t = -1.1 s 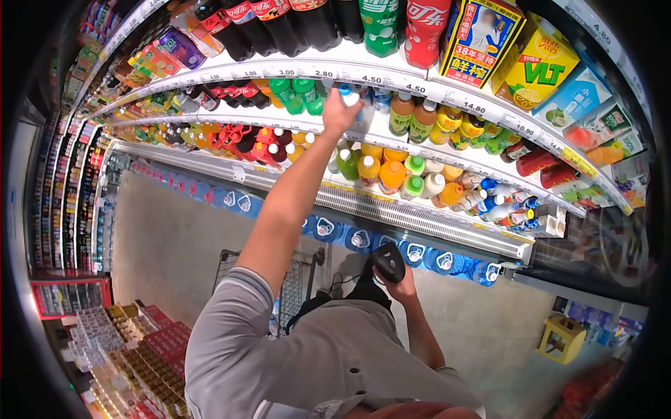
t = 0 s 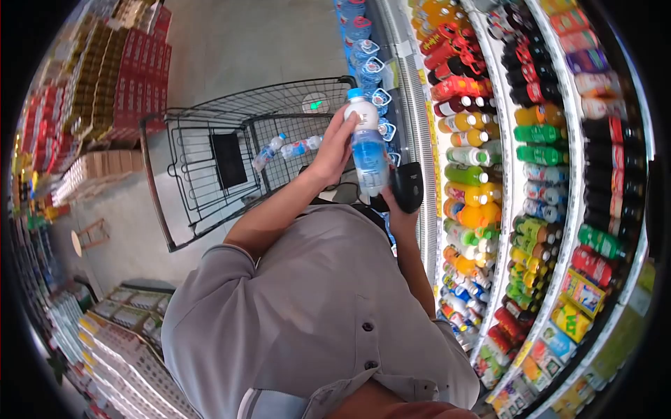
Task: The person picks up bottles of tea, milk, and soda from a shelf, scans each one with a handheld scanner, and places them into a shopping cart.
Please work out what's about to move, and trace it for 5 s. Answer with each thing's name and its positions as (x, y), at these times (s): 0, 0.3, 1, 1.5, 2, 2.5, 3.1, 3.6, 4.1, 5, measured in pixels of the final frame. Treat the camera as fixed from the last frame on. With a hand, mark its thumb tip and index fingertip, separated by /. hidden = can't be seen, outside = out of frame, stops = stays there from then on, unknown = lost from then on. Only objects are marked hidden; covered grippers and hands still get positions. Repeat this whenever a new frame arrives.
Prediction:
white drink bottle with blue cap: (367, 145) (290, 134) (249, 131) (266, 136) (286, 172) (286, 172) hidden hidden hidden hidden
green soda bottle with yellow cap: (541, 155) (541, 155) (541, 155) (541, 155) (541, 155) (541, 155) (541, 155) (541, 155) (544, 155) (458, 175)
black handheld barcode scanner: (407, 186) (357, 176) (310, 176) (318, 182) (335, 185) (384, 214) (428, 234) (450, 227) (466, 246) (467, 254)
black wire shopping cart: (252, 152) (252, 152) (252, 152) (252, 152) (252, 152) (271, 141) (264, 128) (246, 140) stops
left hand: (353, 113)/(360, 105) (289, 105)/(310, 115) (255, 105)/(279, 115) (283, 115)/(296, 125) (300, 163)/(293, 162) (329, 184)/(333, 173) (332, 166)/(328, 147) (421, 155)/(427, 133) (556, 167)/(559, 153) (489, 153)/(485, 155)
right hand: (379, 190)/(393, 176) (331, 180)/(340, 165) (307, 187)/(310, 170) (320, 192)/(317, 176) (334, 203)/(340, 191) (378, 230)/(382, 212) (424, 245)/(427, 235) (444, 238)/(450, 228) (457, 247)/(462, 244) (459, 248)/(466, 244)

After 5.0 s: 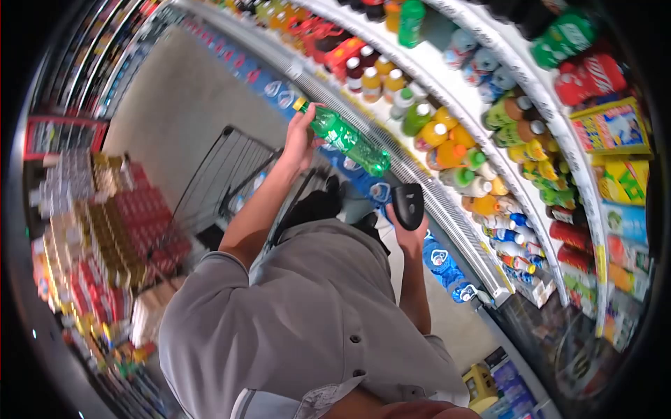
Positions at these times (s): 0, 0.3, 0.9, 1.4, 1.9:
green soda bottle with yellow cap: (345, 138) (308, 184) (249, 202) (227, 218) (230, 227)
black handheld barcode scanner: (408, 205) (376, 202) (275, 228) (221, 245) (219, 249)
left hand: (311, 102)/(323, 106) (261, 155)/(281, 154) (200, 184)/(215, 180) (190, 202)/(205, 201) (202, 210)/(215, 209)
right hand: (387, 207)/(399, 196) (356, 211)/(367, 182) (266, 247)/(270, 236) (219, 258)/(223, 247) (220, 261)/(222, 249)

